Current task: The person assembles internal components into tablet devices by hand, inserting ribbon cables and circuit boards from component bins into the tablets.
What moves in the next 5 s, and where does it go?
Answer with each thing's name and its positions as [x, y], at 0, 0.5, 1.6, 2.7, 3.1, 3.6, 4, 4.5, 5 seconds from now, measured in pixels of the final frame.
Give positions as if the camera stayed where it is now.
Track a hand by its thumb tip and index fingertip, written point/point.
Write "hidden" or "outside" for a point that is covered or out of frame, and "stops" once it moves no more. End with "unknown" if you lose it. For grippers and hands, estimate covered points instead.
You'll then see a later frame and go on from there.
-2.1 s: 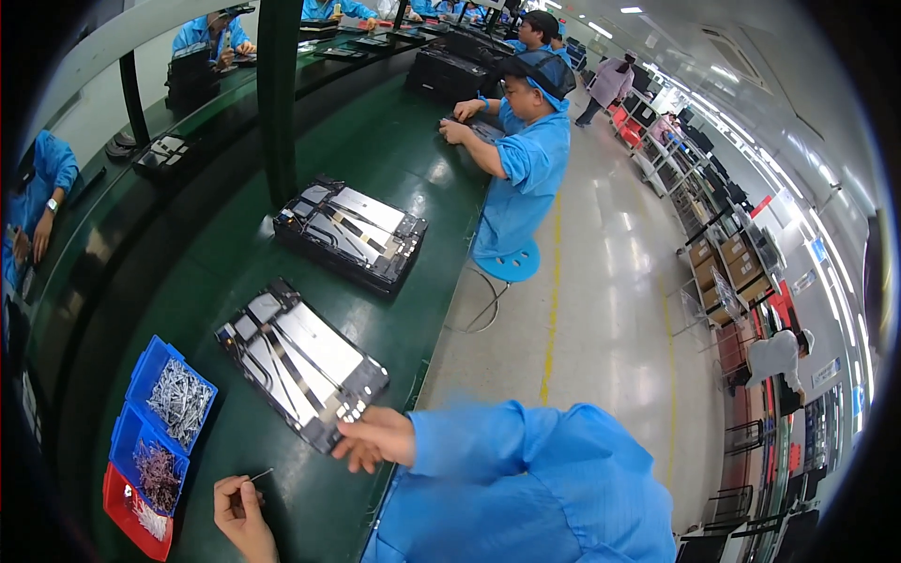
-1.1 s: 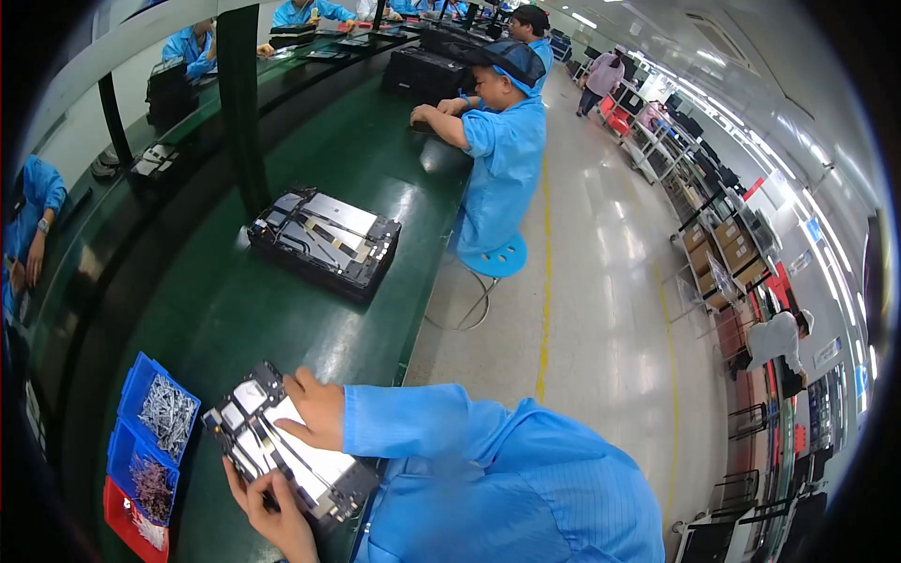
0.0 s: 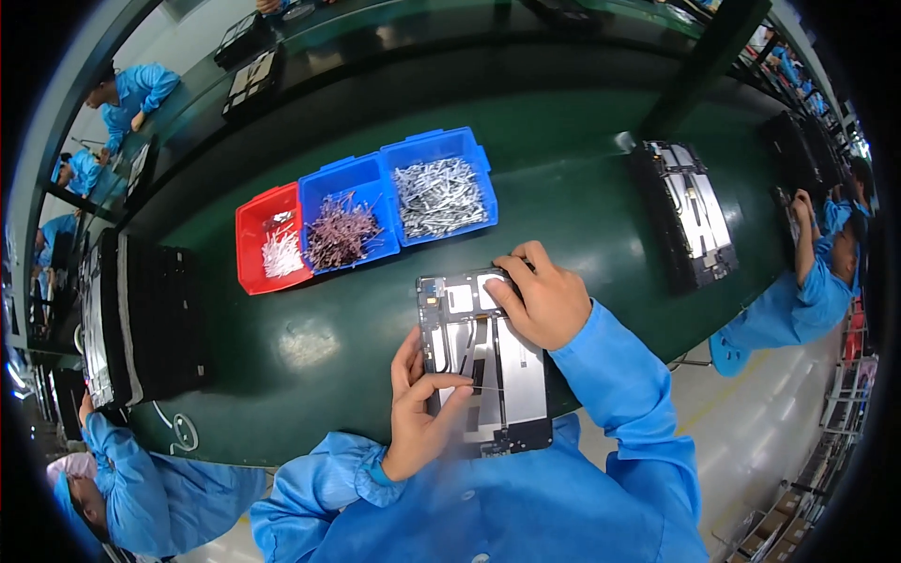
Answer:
thin dark strip component: [481, 387] [431, 361] [424, 338] [419, 340] [418, 340] [418, 341] hidden hidden hidden
left hand: [468, 388]/[467, 380] [420, 365]/[415, 356] [412, 343]/[410, 339] [411, 343]/[407, 344] [410, 343]/[405, 344] [411, 344]/[406, 345] [385, 338]/[381, 341] [401, 323]/[394, 323] [406, 331]/[400, 326]
right hand: [496, 289]/[504, 267] [447, 380]/[436, 350] [442, 342]/[442, 335] [442, 349]/[443, 341] [443, 351]/[445, 342] [443, 350]/[447, 343] [422, 353]/[424, 333] [433, 339]/[434, 326] [437, 202]/[441, 195]

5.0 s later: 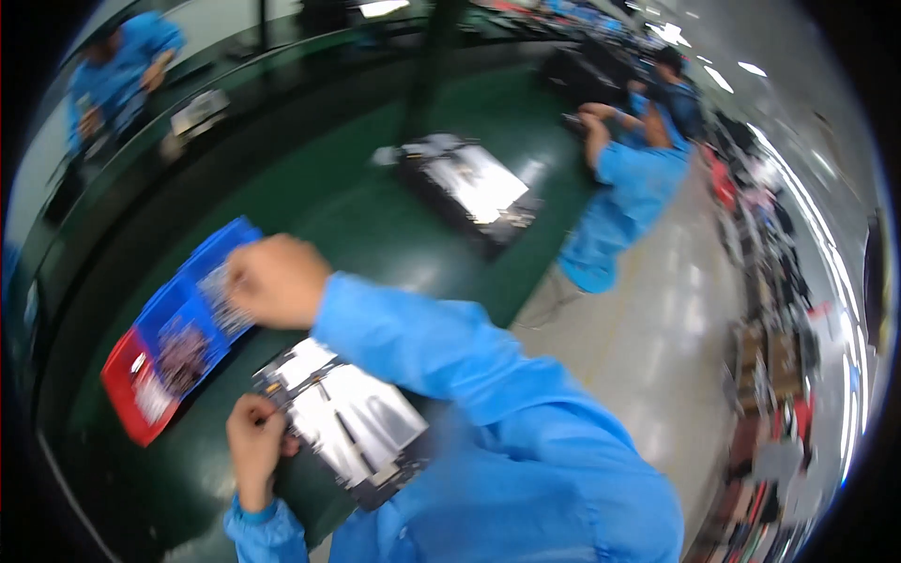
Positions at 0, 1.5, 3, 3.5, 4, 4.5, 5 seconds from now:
small white button strip: hidden hidden [235, 388] [246, 392] [259, 397] [261, 391] [275, 417]
left hand: [279, 412]/[272, 410] [253, 403]/[253, 397] [241, 398]/[249, 408] [257, 403]/[254, 394] [275, 432]/[269, 411] [264, 407]/[252, 396] [265, 411]/[267, 416]
right hand: [243, 290]/[245, 282] [252, 404]/[254, 395] [247, 395]/[250, 385] [269, 396]/[271, 392] [266, 393]/[269, 399] [273, 396]/[271, 391] [286, 415]/[279, 410]

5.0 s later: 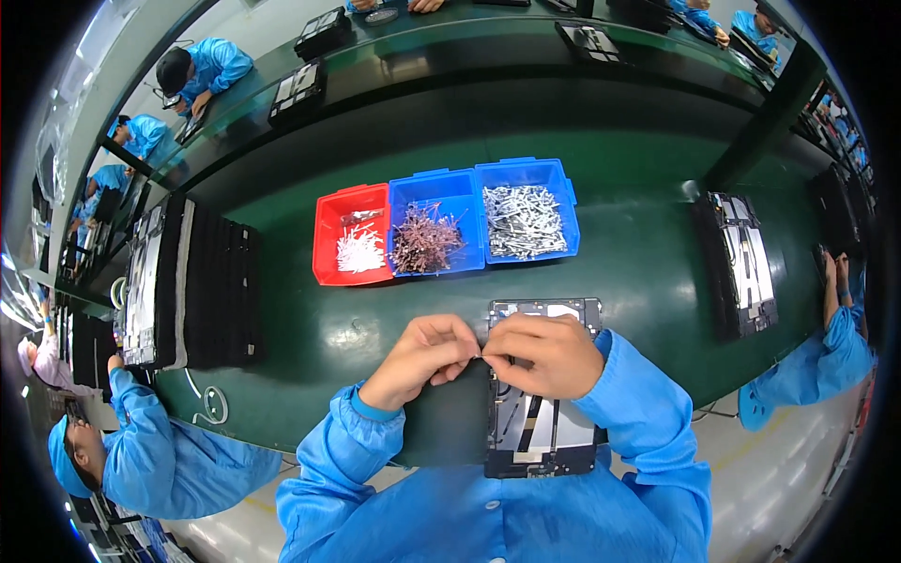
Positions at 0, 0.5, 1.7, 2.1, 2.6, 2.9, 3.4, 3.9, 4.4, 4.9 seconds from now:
open black tablet with silver interior: [545, 390] [545, 390] [440, 350] [440, 352] [442, 352] [442, 353] [449, 355] [455, 357] [474, 355] [476, 351]
small white button strip: [481, 352] [564, 303] [545, 424] [489, 438] [491, 444] [491, 444] [498, 443] [502, 438] [524, 433] [523, 431]
left hand: [473, 340]/[472, 345] [353, 276]/[350, 272] [474, 389]/[466, 393] [472, 395]/[461, 378] [475, 398]/[461, 380] [475, 396]/[461, 380] [476, 397]/[464, 371] [474, 392]/[452, 352] stops
right hand: [495, 357]/[494, 350] [567, 302]/[569, 300] [558, 423]/[560, 414] [499, 438]/[503, 433] [497, 442]/[503, 438] [495, 441]/[503, 437] [502, 443]/[515, 441] [507, 424]/[509, 413] [524, 431]/[523, 384] [517, 420]/[508, 369]

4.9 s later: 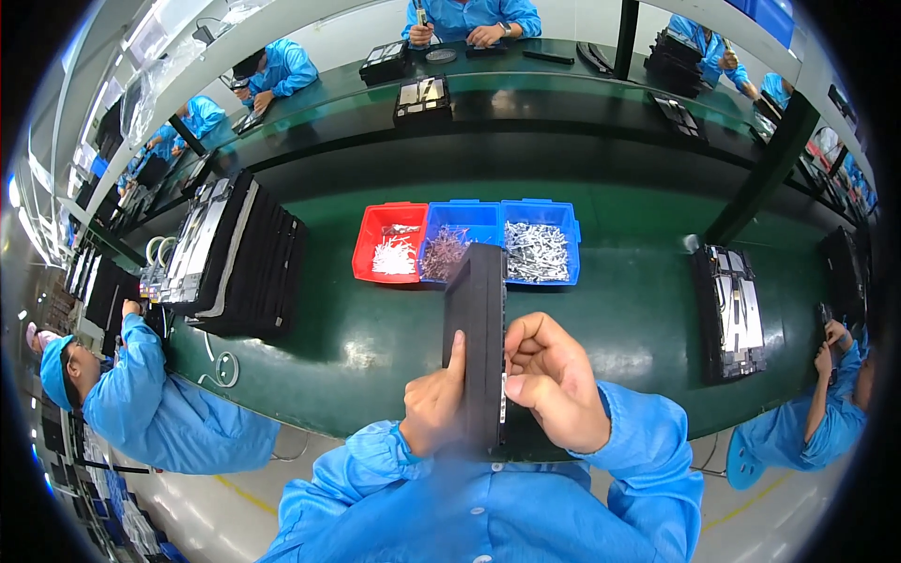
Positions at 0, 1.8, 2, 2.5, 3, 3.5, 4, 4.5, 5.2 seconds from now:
open black tablet with silver interior: [477, 349] [454, 349] [478, 357] [510, 399] [509, 395] [572, 399] [759, 315] [749, 314] [745, 302]
small white button strip: [503, 397] [456, 403] hidden hidden hidden hidden hidden hidden hidden
left hand: [474, 379]/[461, 337] [463, 385]/[457, 358] [459, 391]/[465, 360] [501, 353]/[503, 338] [504, 345]/[523, 332] [528, 390]/[539, 355] [547, 376]/[554, 371] stops
right hand: [500, 385]/[498, 343] [511, 409]/[518, 337] [562, 365]/[556, 316] [530, 428]/[519, 419] [529, 413]/[506, 406] [614, 406]/[621, 381] [784, 309]/[781, 292] [770, 300]/[766, 289] [728, 324]/[775, 285]

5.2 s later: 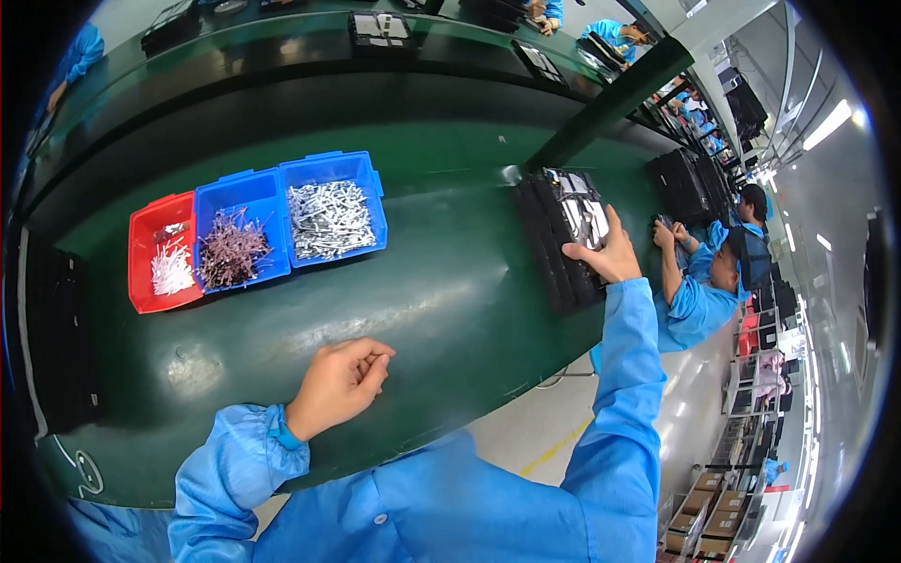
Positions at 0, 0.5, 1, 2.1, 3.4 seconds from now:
left hand: [381, 363]/[387, 356] [380, 369]/[386, 366] [352, 349]/[353, 359] [306, 320]/[306, 334] [307, 321]/[307, 336]
right hand: [567, 251]/[611, 208] [561, 250]/[603, 209] [446, 190]/[445, 195] [447, 184]/[441, 191] [437, 191]/[432, 193]

